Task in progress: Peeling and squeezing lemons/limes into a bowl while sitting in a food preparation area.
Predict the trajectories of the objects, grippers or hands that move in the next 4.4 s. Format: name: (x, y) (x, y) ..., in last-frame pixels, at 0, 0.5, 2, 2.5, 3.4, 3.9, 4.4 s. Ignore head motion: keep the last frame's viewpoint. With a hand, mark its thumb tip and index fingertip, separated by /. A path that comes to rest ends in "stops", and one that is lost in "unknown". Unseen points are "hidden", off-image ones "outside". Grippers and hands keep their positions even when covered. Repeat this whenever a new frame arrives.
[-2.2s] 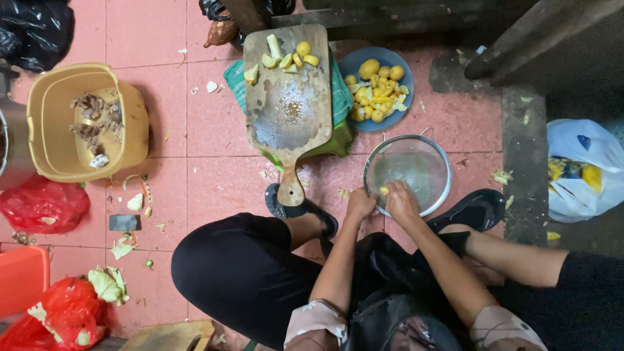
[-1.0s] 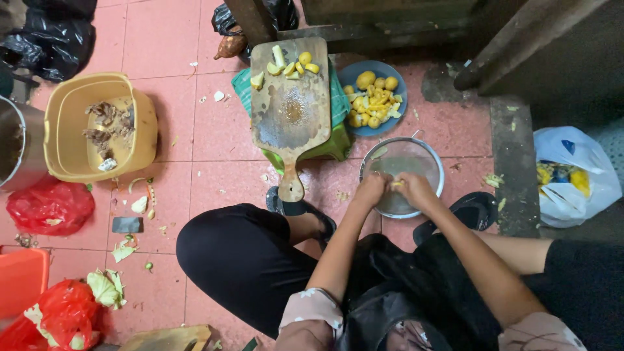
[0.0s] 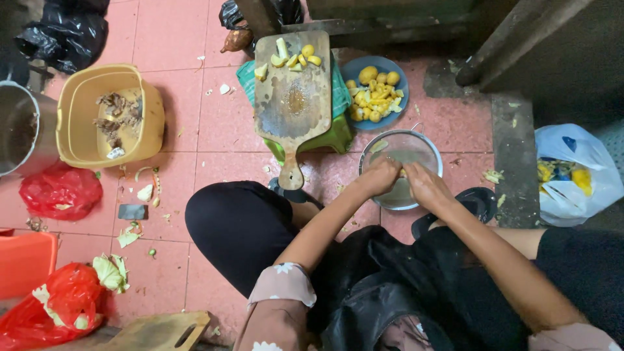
small yellow lemon piece: (403, 173) (405, 176) (386, 182) (383, 177) (393, 169) (399, 168) (402, 169)
left hand: (399, 174)/(395, 172) (400, 172)/(398, 170) (375, 172)/(380, 167) (372, 172)/(379, 170) (390, 173)/(387, 173) (392, 171)/(389, 170) (392, 163)/(390, 165)
right hand: (412, 178)/(406, 172) (413, 176)/(406, 164) (388, 187)/(389, 184) (388, 184)/(390, 182) (397, 171)/(400, 177) (401, 174)/(399, 166) (402, 172)/(400, 166)

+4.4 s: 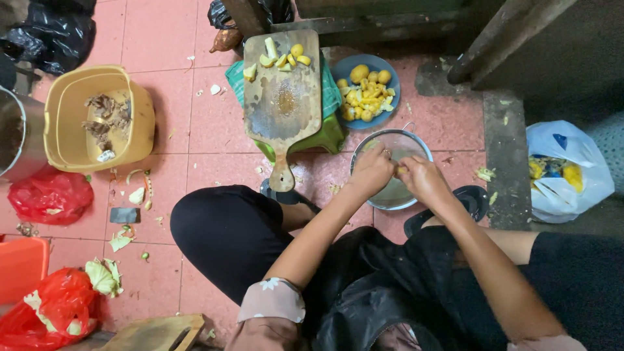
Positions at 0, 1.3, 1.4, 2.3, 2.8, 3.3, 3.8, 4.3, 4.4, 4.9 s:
small yellow lemon piece: (401, 171) hidden hidden hidden hidden hidden (373, 187) (389, 182) (385, 184) (379, 173)
left hand: (391, 165)/(388, 167) (397, 165)/(395, 163) (395, 170)/(396, 168) (367, 193)/(364, 197) (362, 192)/(360, 196) (362, 193)/(360, 197) (361, 194)/(350, 183) (359, 188)/(353, 186) (361, 193)/(356, 193) (359, 195)/(357, 195)
right hand: (401, 174)/(399, 168) (401, 168)/(398, 162) (403, 172)/(401, 169) (382, 191)/(374, 190) (379, 190)/(376, 191) (375, 189)/(374, 188) (375, 190)/(380, 190) (389, 181)/(389, 179) (387, 186)/(388, 177) (383, 173)/(384, 172)

